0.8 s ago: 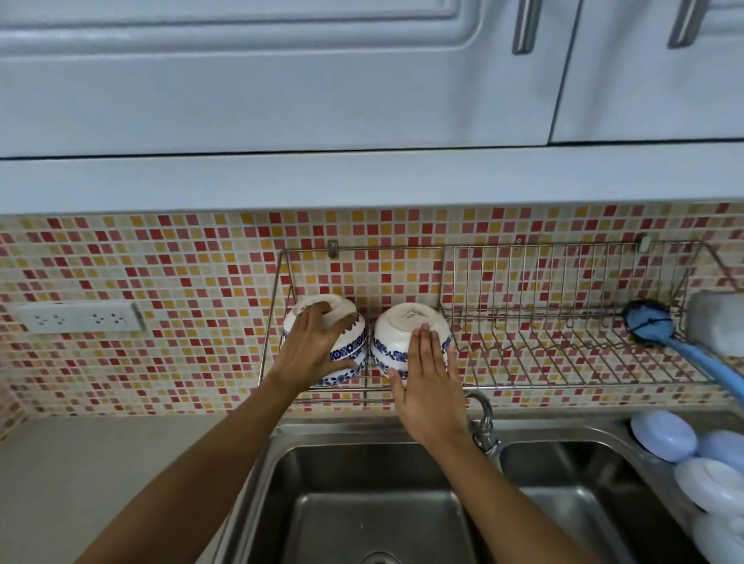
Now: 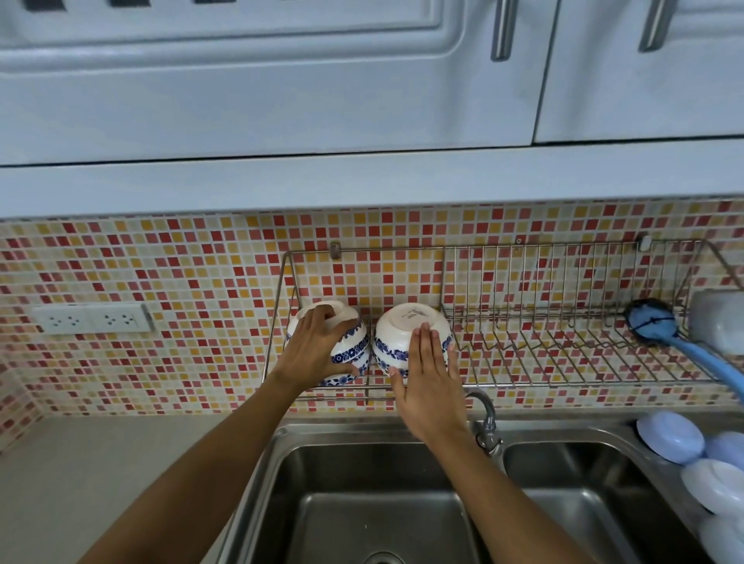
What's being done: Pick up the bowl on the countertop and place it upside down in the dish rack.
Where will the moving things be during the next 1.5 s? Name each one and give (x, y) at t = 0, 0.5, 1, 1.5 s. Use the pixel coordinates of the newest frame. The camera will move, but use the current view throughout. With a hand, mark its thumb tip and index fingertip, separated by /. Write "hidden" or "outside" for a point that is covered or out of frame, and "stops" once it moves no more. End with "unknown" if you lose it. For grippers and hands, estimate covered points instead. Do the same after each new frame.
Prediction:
left hand: (359, 373)/(352, 321) (350, 354)/(336, 318) (333, 378)/(300, 339) (310, 400)/(300, 366)
right hand: (395, 366)/(420, 330) (395, 367)/(423, 329) (399, 384)/(426, 344) (396, 422)/(416, 378)

